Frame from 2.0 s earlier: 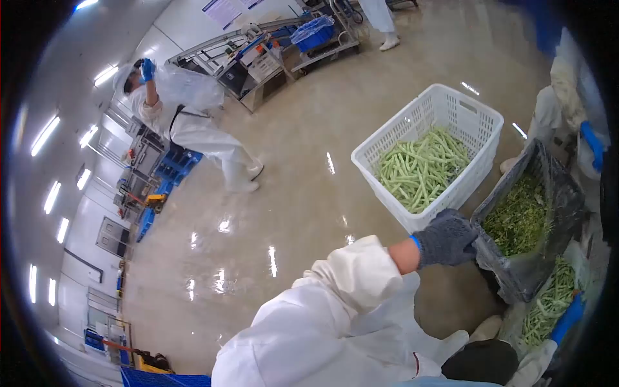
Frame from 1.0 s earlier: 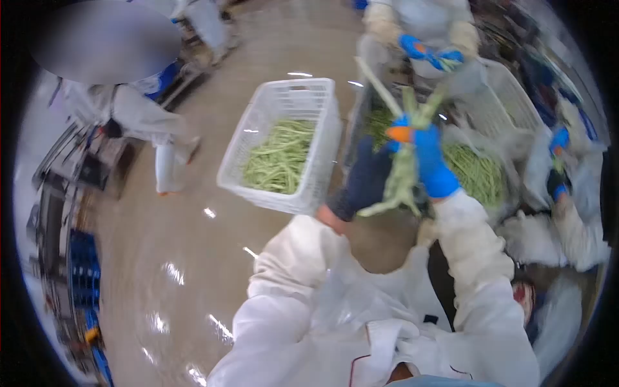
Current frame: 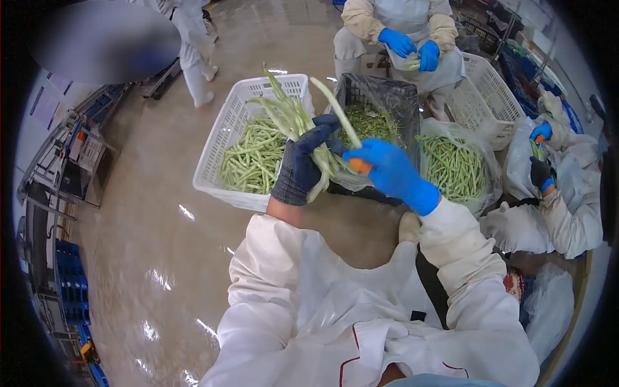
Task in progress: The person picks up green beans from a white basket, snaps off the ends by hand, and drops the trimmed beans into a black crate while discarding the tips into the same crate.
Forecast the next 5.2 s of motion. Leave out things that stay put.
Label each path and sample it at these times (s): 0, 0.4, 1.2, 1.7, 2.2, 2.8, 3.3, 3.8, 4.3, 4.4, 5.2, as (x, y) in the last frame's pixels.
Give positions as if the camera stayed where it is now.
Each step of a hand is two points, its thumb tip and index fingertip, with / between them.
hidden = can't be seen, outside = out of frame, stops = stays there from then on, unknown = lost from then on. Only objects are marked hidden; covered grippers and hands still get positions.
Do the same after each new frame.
bunch of green beans: (303, 135) (322, 137) (326, 147) (300, 148) (279, 159) (281, 142) (322, 144) (345, 166) (303, 145) (295, 142) (274, 140)
long green bean: (337, 108) (346, 144) (366, 219) (385, 238) (391, 238) (354, 198) (338, 187) hidden hidden hidden hidden
left hand: (325, 133)/(335, 123) (343, 150)/(341, 146) (353, 156)/(354, 142) (310, 145)/(320, 135) (298, 160)/(301, 143) (301, 146)/(302, 141) (346, 154)/(342, 150) (353, 179)/(349, 165) (320, 140)/(321, 134) (300, 133)/(305, 126) (289, 135)/(293, 131)
right hand: (356, 163)/(351, 156) (344, 208)/(342, 201) (350, 163)/(348, 155) (365, 179)/(363, 177) (382, 259)/(383, 259) (350, 197)/(344, 194) (360, 186)/(347, 175) (373, 171)/(368, 160) (385, 136)/(383, 120) (389, 134)/(388, 116) (346, 206)/(342, 204)

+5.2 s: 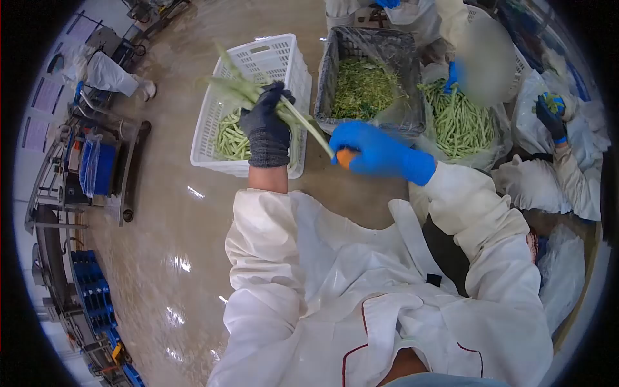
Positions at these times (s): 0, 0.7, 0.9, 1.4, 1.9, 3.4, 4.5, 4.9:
bunch of green beans: (259, 97) (209, 108) (256, 95) (322, 101) (327, 93) (317, 90) (231, 94) (309, 87)
left hand: (275, 90)/(278, 85) (227, 97)/(225, 95) (269, 89)/(280, 87) (341, 114)/(340, 112) (345, 103)/(340, 95) (338, 90)/(335, 86) (256, 76)/(258, 66) (329, 96)/(319, 93)
right hand: (345, 157)/(340, 156) (389, 83)/(386, 61) (371, 91)/(359, 67) (393, 42)/(385, 40) (354, 91)/(349, 88) (355, 86)/(353, 83) (357, 91)/(351, 81) (350, 97)/(338, 82)

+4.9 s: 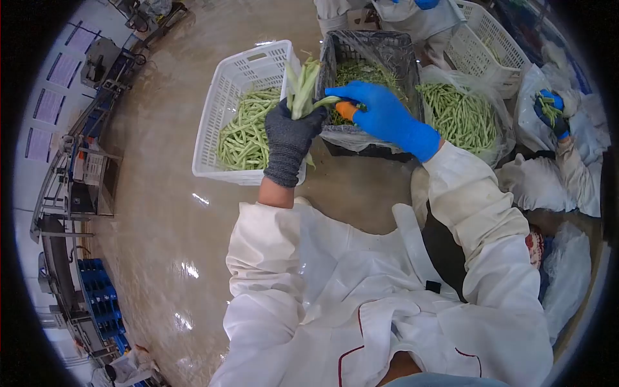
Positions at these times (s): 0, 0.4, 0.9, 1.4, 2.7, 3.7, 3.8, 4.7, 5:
bunch of green beans: (302, 102) (303, 104) (179, 136) (268, 105) (232, 113) (311, 100) (308, 100) (209, 120) (285, 109)
left hand: (323, 111)/(313, 107) (325, 113)/(319, 110) (191, 115)/(193, 114) (288, 105)/(291, 97) (229, 98)/(237, 92) (323, 118)/(314, 104) (320, 118)/(312, 106) (222, 108)/(219, 104) (307, 113)/(308, 104)
right hand: (344, 111)/(331, 96) (350, 106)/(340, 98) (391, 85)/(394, 80) (357, 82)/(344, 65) (359, 98)/(353, 87) (344, 112)/(336, 100) (349, 109)/(338, 96) (392, 83)/(392, 60) (366, 83)/(353, 58)

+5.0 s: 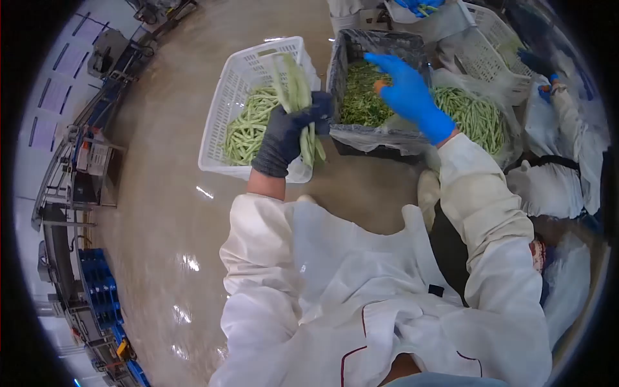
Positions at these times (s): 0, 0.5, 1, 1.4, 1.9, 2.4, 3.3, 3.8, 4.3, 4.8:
bunch of green beans: (299, 104) (324, 106) (316, 108) (332, 112) (252, 104) (283, 102) (303, 112) (329, 119) (335, 129) (273, 100)
left hand: (321, 109)/(323, 100) (338, 123)/(329, 118) (340, 118)/(331, 116) (348, 123)/(345, 117) (263, 89)/(263, 83) (302, 96)/(300, 87) (317, 115)/(327, 108) (342, 137)/(343, 126) (327, 133)/(329, 119) (289, 89)/(289, 78)
right hand: (381, 83)/(369, 56) (369, 95)/(361, 84) (378, 106)/(372, 98) (372, 90)/(364, 81) (380, 99)/(372, 83) (348, 144)/(341, 133) (371, 91)/(356, 71) (366, 109)/(355, 101) (369, 120)/(358, 110) (376, 106)/(368, 102)

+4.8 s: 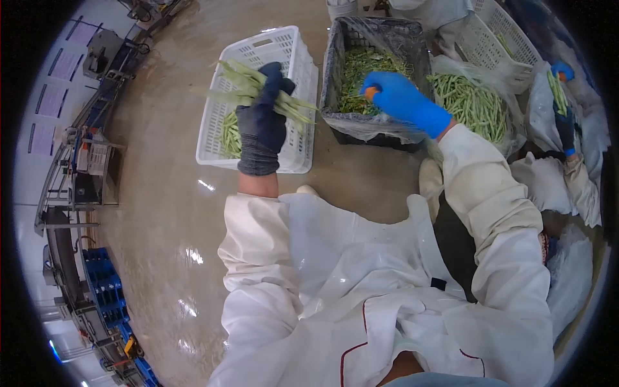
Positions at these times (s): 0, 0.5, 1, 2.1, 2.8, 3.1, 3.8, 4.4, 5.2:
bunch of green beans: (261, 92) (274, 96) (298, 96) (280, 105) (333, 99) (296, 94) (330, 98) (273, 113) (305, 109)
left hand: (278, 80)/(278, 68) (273, 78)/(282, 60) (315, 85)/(317, 74) (303, 112)/(306, 103) (350, 122)/(341, 98) (326, 122)/(316, 95) (342, 135)/(335, 130) (279, 97)/(285, 92) (325, 111)/(329, 107)
right hand: (372, 94)/(364, 90) (333, 111)/(317, 92) (339, 110)/(335, 96) (375, 69)/(365, 61) (358, 83)/(348, 72) (387, 75)/(370, 65) (376, 105)/(369, 89) (358, 125)/(348, 120) (364, 84)/(346, 65)

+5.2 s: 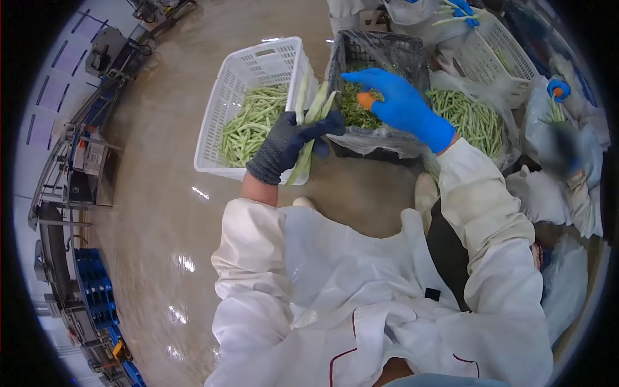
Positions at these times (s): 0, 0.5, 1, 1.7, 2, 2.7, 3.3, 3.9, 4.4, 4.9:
bunch of green beans: (311, 121) (319, 109) (270, 111) (272, 105) (221, 97) (325, 119) (272, 107) (259, 111) (301, 115) (222, 110)
left hand: (331, 124)/(334, 120) (335, 117)/(334, 113) (255, 92)/(279, 69) (288, 96)/(297, 88) (239, 103)/(236, 104) (333, 138)/(328, 132) (289, 105)/(293, 84) (273, 93)/(281, 83) (318, 117)/(322, 109) (238, 114)/(232, 122)
right hand: (368, 99)/(352, 79) (355, 105)/(352, 99) (376, 107)/(363, 95) (349, 143)/(336, 138) (376, 97)/(370, 82) (350, 119)/(342, 108) (363, 104)/(352, 95) (349, 120)/(335, 112) (353, 165)/(347, 161) (392, 78)/(385, 66)

